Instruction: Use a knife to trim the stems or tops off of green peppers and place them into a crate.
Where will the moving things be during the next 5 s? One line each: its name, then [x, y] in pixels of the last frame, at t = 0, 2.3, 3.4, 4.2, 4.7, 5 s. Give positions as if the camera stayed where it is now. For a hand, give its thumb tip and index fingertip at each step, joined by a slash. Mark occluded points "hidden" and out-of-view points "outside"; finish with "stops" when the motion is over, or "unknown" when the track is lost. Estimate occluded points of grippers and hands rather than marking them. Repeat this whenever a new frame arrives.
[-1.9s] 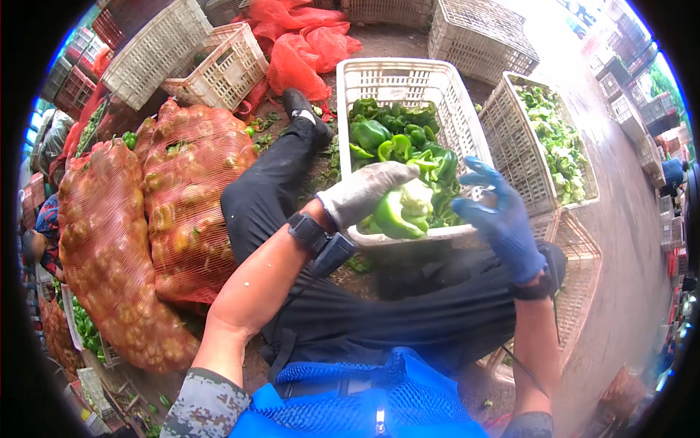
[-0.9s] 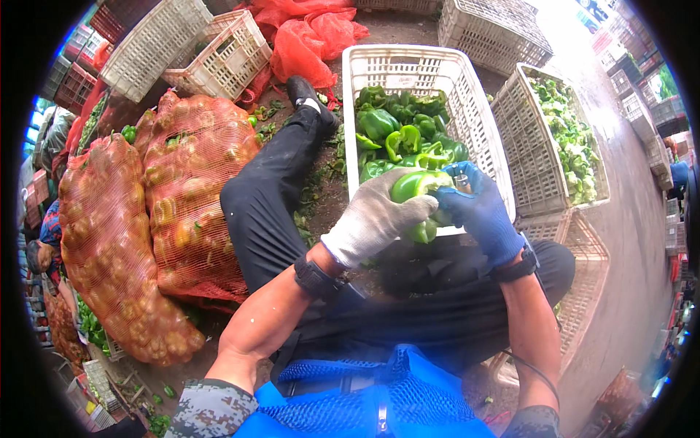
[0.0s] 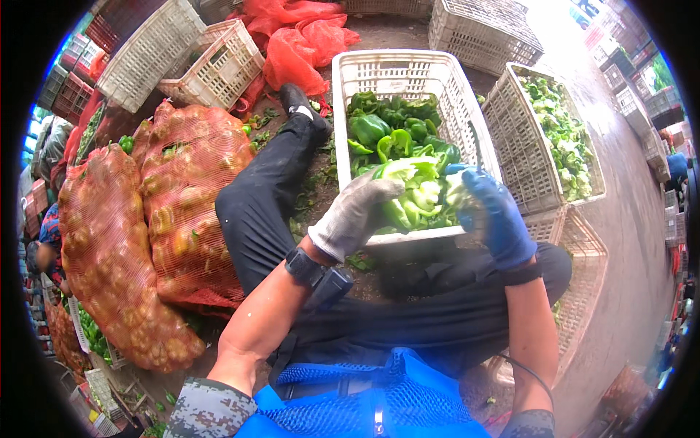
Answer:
curved knife with wooden handle: hidden hidden [592, 228] [595, 225] [540, 169] [382, 233]
green bell pepper: [411, 192] [414, 173] stops
green bell pepper: hidden hidden hidden hidden [216, 335] [223, 282]
left hand: [402, 184]/[425, 166] [233, 299]/[232, 290] [259, 258]/[266, 255] [254, 264]/[263, 264] [214, 342]/[209, 332] [241, 308]/[201, 289]
right hand: [474, 169]/[453, 175] [579, 198]/[561, 182] [589, 220]/[580, 207] [585, 213]/[579, 204] [523, 196]/[502, 184] [363, 252]/[360, 226]

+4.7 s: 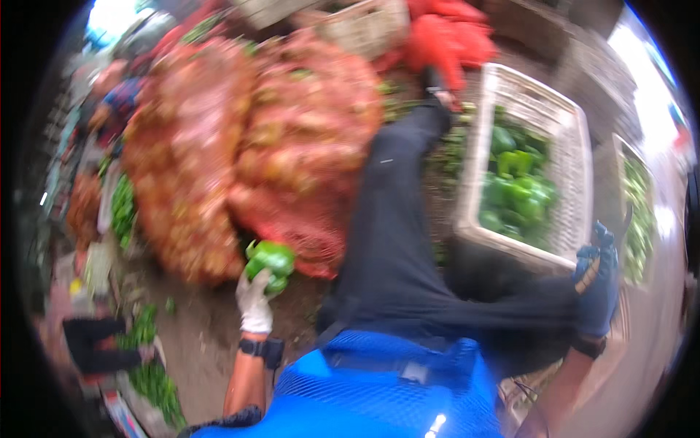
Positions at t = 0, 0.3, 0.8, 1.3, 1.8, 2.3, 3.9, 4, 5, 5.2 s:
curved knife with wooden handle: [623, 228] [510, 226] [518, 224] [511, 223] [516, 224] [509, 221] [528, 168] [515, 172] [577, 174] [586, 175]
green bell pepper: [270, 265] [341, 211] [485, 202] [486, 207] [490, 207] [486, 207] [492, 205] [490, 210] [505, 225] [516, 194]
left hand: [266, 271]/[262, 260] [346, 243]/[309, 208] [492, 223]/[479, 187] [495, 227]/[486, 188] [496, 224]/[486, 189] [494, 226]/[486, 190] [487, 181]/[498, 187] [490, 186]/[500, 195] [524, 215]/[532, 205] [524, 201]/[520, 155]
right hand: [607, 244]/[593, 229] [491, 235]/[489, 214] [499, 251]/[497, 243] [494, 251]/[488, 250] [494, 250]/[490, 246] [495, 246]/[490, 246] [522, 209]/[540, 183] [514, 216]/[535, 182] [542, 227]/[547, 201] [576, 204]/[563, 191]

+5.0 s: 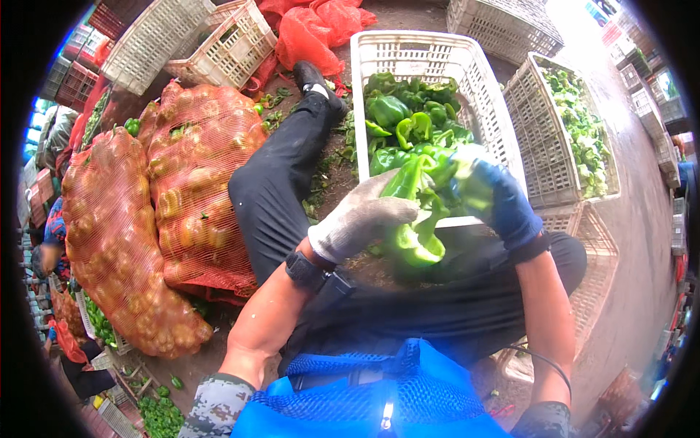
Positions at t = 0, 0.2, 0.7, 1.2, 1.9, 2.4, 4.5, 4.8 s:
curved knife with wooden handle: [485, 120] [498, 115] [482, 156] [478, 175] hidden hidden hidden hidden
green bell pepper: [416, 208] [423, 164] [432, 162] [432, 162] [432, 162] [432, 162] hidden hidden
left hand: [415, 207]/[433, 181] [426, 177]/[402, 127] [453, 190]/[446, 174] [434, 194]/[438, 173] [403, 173]/[400, 156] [397, 199]/[422, 154] [186, 240]/[190, 246] [227, 299]/[226, 293]
right hand: [463, 193]/[459, 162] [495, 154]/[476, 144] [461, 163]/[453, 165] [455, 177]/[459, 172] [552, 191]/[538, 184] [597, 300]/[591, 297] unknown

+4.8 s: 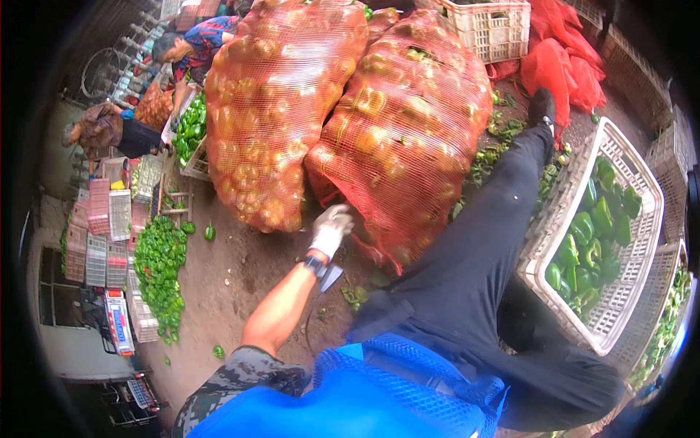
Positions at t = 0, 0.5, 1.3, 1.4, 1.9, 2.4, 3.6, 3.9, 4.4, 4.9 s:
curved knife with wooden handle: hidden hidden hidden hidden [616, 374] [600, 346] [593, 265] [588, 267] [591, 262] [584, 264]
green bell pepper: hidden hidden hidden hidden hidden [332, 229] [572, 270] [569, 266] [563, 253] [557, 253]
left hand: [346, 217]/[348, 210] [379, 203]/[383, 194] [372, 169]/[383, 161] [385, 164]/[392, 154] [381, 205]/[385, 203] [329, 220]/[338, 218] [562, 293]/[581, 242] [564, 262]/[578, 237] [562, 277]/[565, 222] [551, 273]/[557, 227]

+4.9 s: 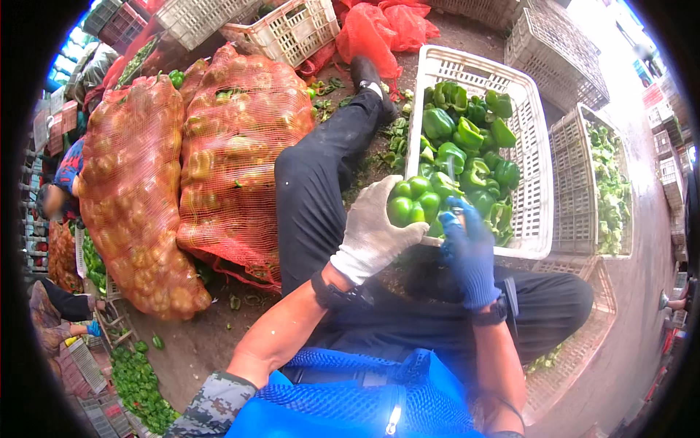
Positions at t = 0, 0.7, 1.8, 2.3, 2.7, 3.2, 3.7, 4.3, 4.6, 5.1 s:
curved knife with wooden handle: [454, 195] [433, 204] hidden [473, 182] [510, 169] [485, 189] [471, 211] [507, 200] [505, 193] [508, 198]
green bell pepper: [415, 204] [420, 203] [400, 203] [435, 226] [445, 226] [460, 224] [449, 214] [491, 239] [480, 233] [478, 235]
left hand: [420, 225]/[401, 180] [428, 225]/[411, 179] [407, 217]/[388, 183] [438, 255]/[427, 196] [439, 256]/[437, 192] [447, 260]/[455, 193] [447, 213]/[439, 199] [490, 234]/[483, 218] [482, 223]/[472, 208] [478, 220]/[474, 213]
right hand: [444, 218]/[443, 207] [441, 234]/[440, 234] [493, 268]/[484, 270] [449, 235]/[455, 212] [516, 195]/[493, 193] [459, 241]/[462, 224] [449, 229]/[469, 218] [494, 253]/[483, 232] [490, 242]/[480, 228] [493, 244]/[487, 234]

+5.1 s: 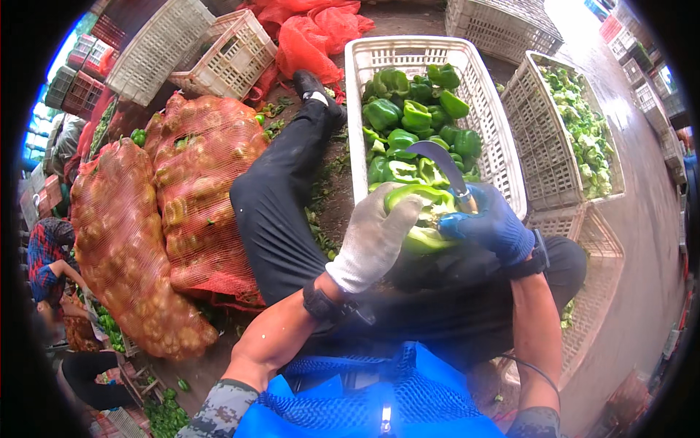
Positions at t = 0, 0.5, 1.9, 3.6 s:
curved knife with wooden handle: [450, 170] [450, 173] [489, 201] hidden
green bell pepper: [422, 217] [420, 220] [438, 182] hidden
left hand: [418, 202]/[418, 195] [410, 199]/[423, 197] [449, 195]/[439, 144] [295, 247]/[293, 233]
right hand: [442, 223]/[438, 213] [444, 227]/[437, 215] [489, 159]/[478, 156] [625, 273]/[628, 266]

